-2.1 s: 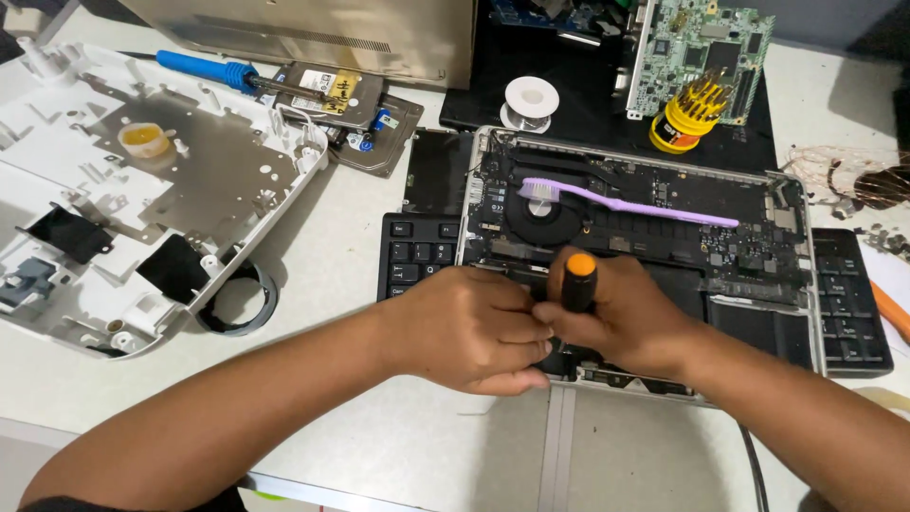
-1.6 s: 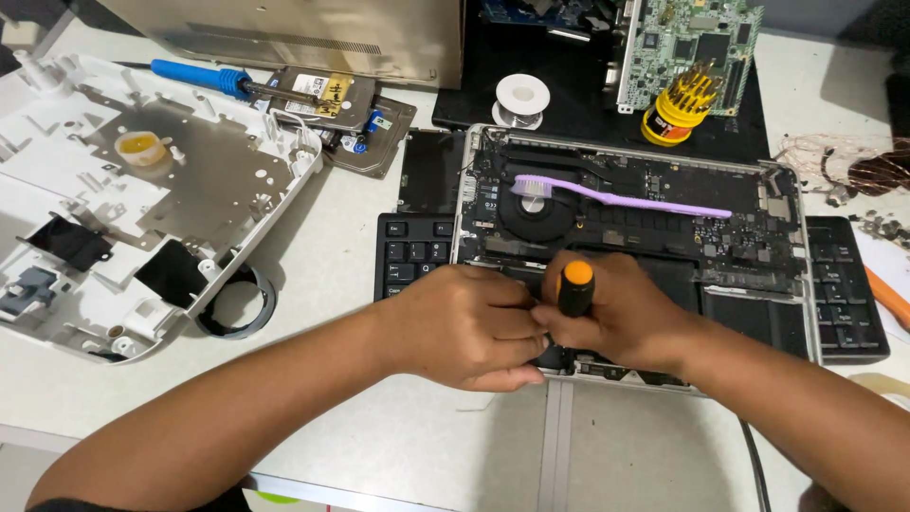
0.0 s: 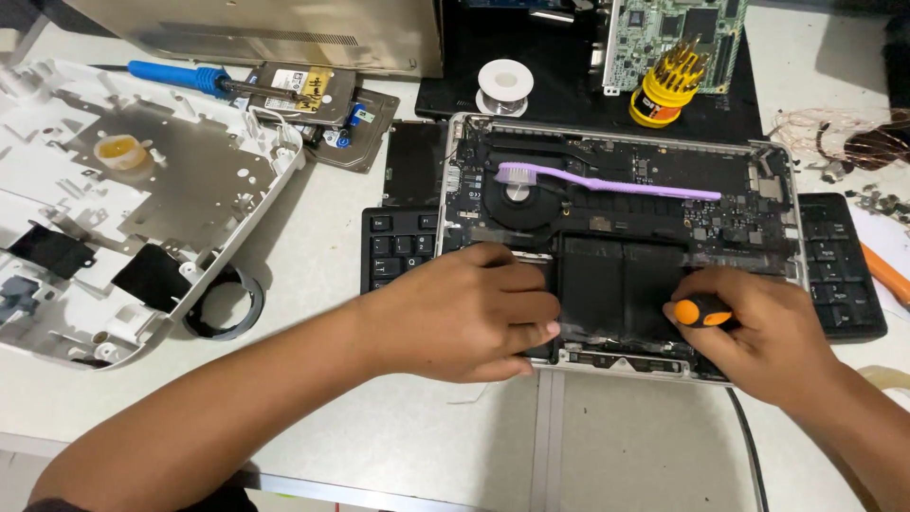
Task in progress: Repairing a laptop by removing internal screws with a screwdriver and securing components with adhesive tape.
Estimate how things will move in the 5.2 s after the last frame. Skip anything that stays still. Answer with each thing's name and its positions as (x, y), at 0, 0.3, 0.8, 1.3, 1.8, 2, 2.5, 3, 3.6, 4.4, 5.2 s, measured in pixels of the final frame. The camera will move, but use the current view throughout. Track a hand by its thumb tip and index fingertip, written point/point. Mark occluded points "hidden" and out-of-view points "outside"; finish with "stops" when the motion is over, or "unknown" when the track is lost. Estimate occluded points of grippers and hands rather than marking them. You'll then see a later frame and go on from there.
orange and black screwdriver: (704, 311) (665, 406) (661, 454) stops
roll of clear adhesive tape: (889, 395) (889, 395) (906, 434) (801, 360) (686, 273) (680, 270) (695, 275) (704, 294) (702, 371) (790, 367) (737, 384)
left hand: (535, 368)/(551, 326) (539, 375)/(549, 324) (541, 345)/(544, 327) (627, 356)/(669, 252) (605, 303)/(639, 234) (604, 293)/(639, 212) (620, 267)/(627, 234) (599, 239)/(624, 218) (644, 382)/(658, 376) (567, 351)/(662, 345) (633, 395)/(664, 385)
right hand: (694, 323)/(682, 295) (660, 432)/(639, 390) (855, 483)/(897, 456) (900, 417)/(861, 356) (748, 272)/(725, 224) (743, 261)/(718, 222) (753, 268)/(705, 243) (709, 367)/(703, 317) (669, 398)/(694, 374) (740, 380)/(722, 330) (783, 397)/(717, 340)

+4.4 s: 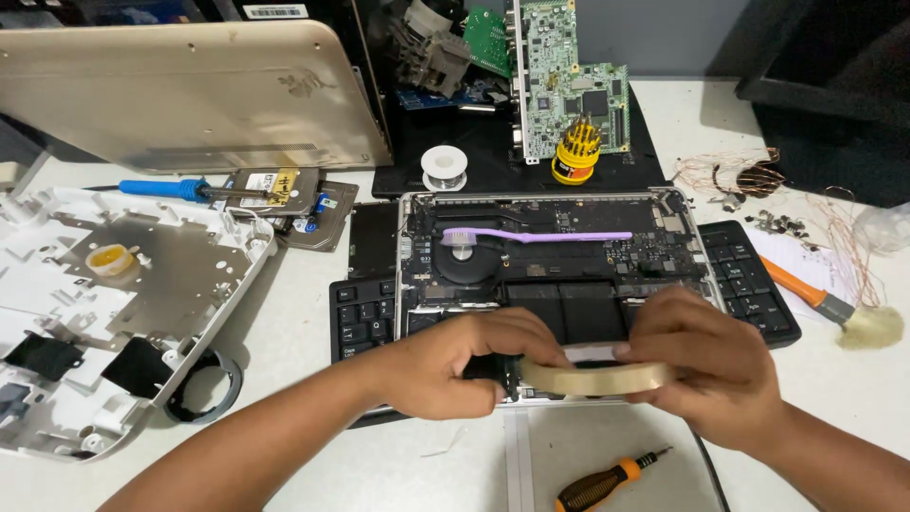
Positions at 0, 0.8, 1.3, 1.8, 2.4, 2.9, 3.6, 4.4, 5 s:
roll of clear adhesive tape: (594, 370) (585, 384) (575, 385) (582, 377) (586, 371) (578, 386) (571, 387) (583, 395) (603, 407)
left hand: (492, 390)/(566, 372) (543, 420)/(570, 407) (546, 434)/(572, 424) (538, 420)/(562, 411) (537, 413)/(574, 389) (570, 436)/(610, 403) (543, 438)/(581, 430) (548, 422)/(574, 429) (555, 435)/(577, 435)
right hand: (633, 394)/(616, 353) (664, 403)/(618, 362) (646, 391)/(605, 361) (652, 406)/(614, 360) (660, 385)/(618, 347) (637, 350)/(583, 323) (644, 387)/(597, 357) (663, 409)/(618, 377) (671, 384)/(623, 373)

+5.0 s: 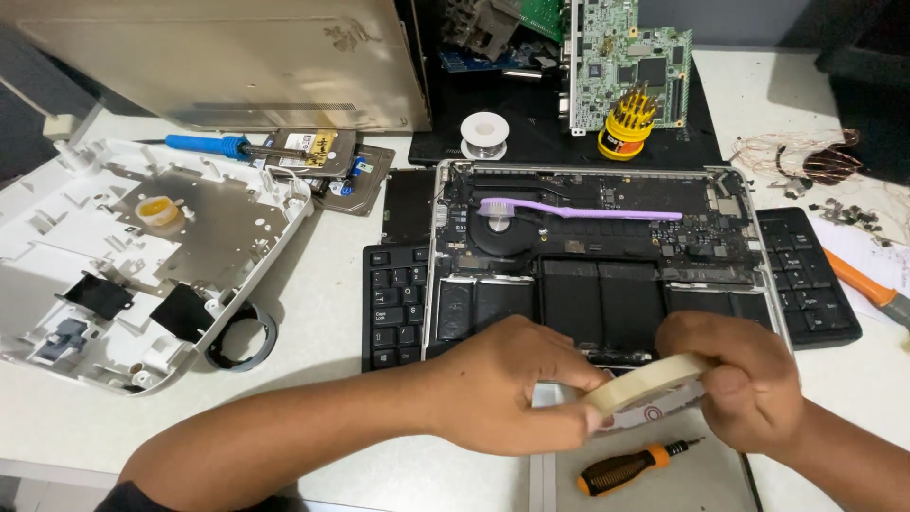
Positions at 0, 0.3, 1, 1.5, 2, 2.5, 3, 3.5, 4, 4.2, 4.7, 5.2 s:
roll of clear adhesive tape: (644, 394) (623, 377) (632, 366) (610, 373) (616, 363) (626, 331) (613, 362) (616, 334) (624, 329) (644, 317) (606, 349) (599, 354)
left hand: (593, 417)/(615, 420) (612, 430)/(604, 422) (596, 400)/(627, 381) (592, 408)/(618, 403) (565, 386)/(613, 390) (559, 376)/(612, 380) (603, 407)/(628, 404) (553, 377)/(601, 391) (561, 374)/(620, 373) (574, 361)/(623, 363) (570, 374)/(629, 356) (571, 392)/(601, 387)
right hand: (723, 376)/(666, 361) (711, 361)/(651, 334) (677, 364)/(647, 343) (669, 413)/(641, 336) (686, 345)/(645, 324) (691, 303)/(651, 285) (674, 346)/(643, 309) (667, 288)/(633, 278) (682, 282)/(653, 276) (679, 288)/(670, 273) (666, 345)/(632, 316) (668, 368)/(635, 343)

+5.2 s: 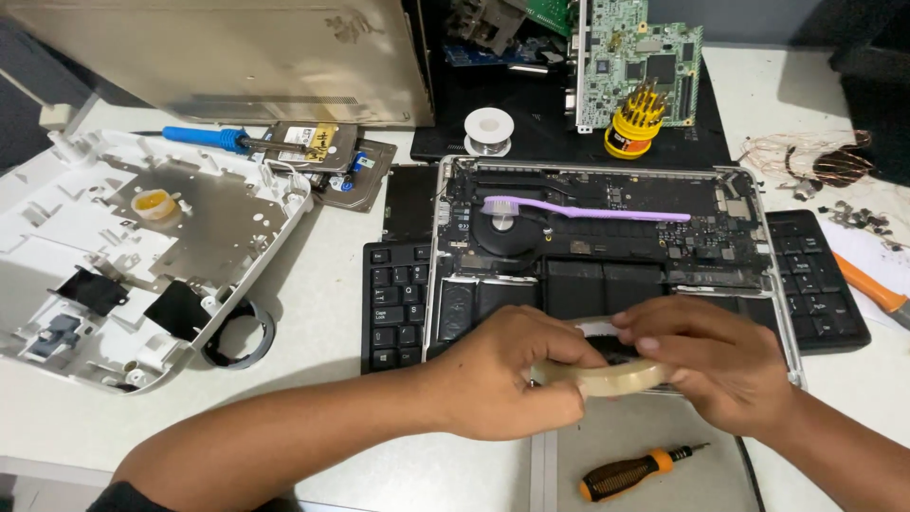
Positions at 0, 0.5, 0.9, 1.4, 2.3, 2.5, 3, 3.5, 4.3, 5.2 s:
roll of clear adhesive tape: (603, 358) (598, 364) (592, 362) (594, 360) (594, 364) (597, 363) (602, 376) (601, 377) (629, 368) (630, 351)
left hand: (573, 398)/(604, 393) (576, 407)/(552, 397) (567, 400)/(549, 396) (571, 398)/(573, 396) (560, 397)/(543, 403) (539, 379)/(567, 399) (559, 397)/(562, 410) (550, 399)/(593, 409) (596, 418)/(625, 380) (549, 371)/(596, 373)
right hand: (673, 374)/(640, 347) (666, 390)/(633, 360) (649, 392)/(622, 365) (660, 391)/(627, 359) (648, 378)/(621, 365) (659, 386)/(626, 363) (653, 388)/(627, 372) (660, 391)/(628, 370) (709, 350)/(678, 327) (698, 305)/(671, 300)

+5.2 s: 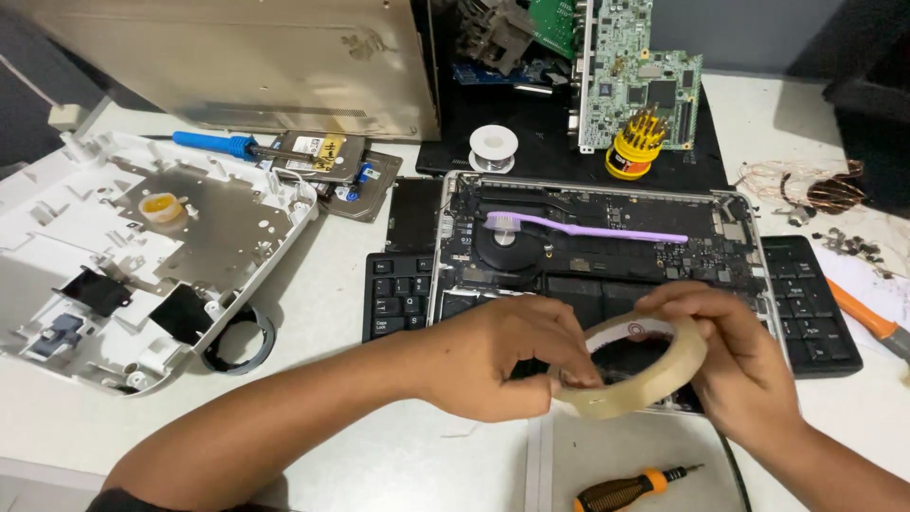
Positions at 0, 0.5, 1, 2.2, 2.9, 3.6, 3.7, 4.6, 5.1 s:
roll of clear adhesive tape: (630, 364) (620, 363) (614, 393) (620, 387) (616, 355) (617, 368) (615, 370) (603, 380) (605, 379)
left hand: (550, 381)/(596, 384) (581, 404)/(574, 406) (566, 430)/(550, 425) (575, 408)/(602, 404) (585, 383)/(607, 371) (597, 412)/(564, 397) (583, 407)/(552, 399) (554, 425)/(535, 417) (546, 411)/(542, 405)
right hand: (697, 321)/(670, 315) (684, 318)/(655, 308) (703, 401)/(658, 384) (660, 434)/(647, 408) (683, 375)/(642, 386) (676, 388)/(649, 398) (672, 394)/(647, 404) (660, 414)/(644, 417) (654, 420)/(645, 415)

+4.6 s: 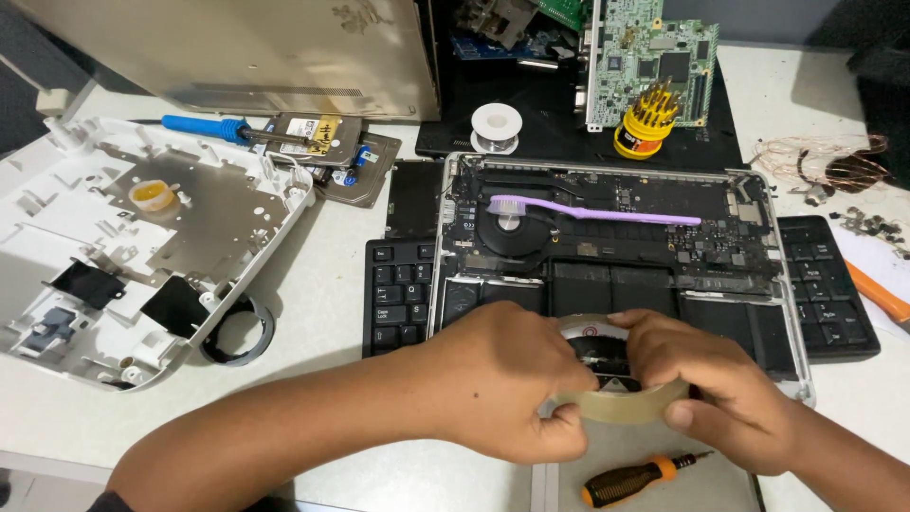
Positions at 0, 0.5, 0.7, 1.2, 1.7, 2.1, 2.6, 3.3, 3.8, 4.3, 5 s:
roll of clear adhesive tape: (614, 370) (616, 369) (618, 366) (615, 364) (614, 365) (628, 371) (623, 379) (623, 379) (636, 368) (618, 345) (623, 366)
left hand: (563, 417)/(542, 408) (553, 402)/(549, 395) (559, 409)/(564, 399) (558, 404)/(541, 402) (549, 404)/(532, 398) (604, 405)/(642, 359) (614, 414)/(648, 371) (622, 387)/(609, 406) (607, 391)/(610, 382) (591, 352)/(598, 353) (599, 396)/(599, 396)
right hand: (676, 407)/(657, 408) (669, 412)/(657, 406) (675, 405)/(661, 404) (666, 402)/(660, 405) (667, 410)/(660, 409) (705, 379)/(645, 385) (702, 387)/(640, 372) (694, 394)/(636, 375) (697, 392)/(643, 367) (664, 412)/(645, 372) (686, 444)/(644, 393)

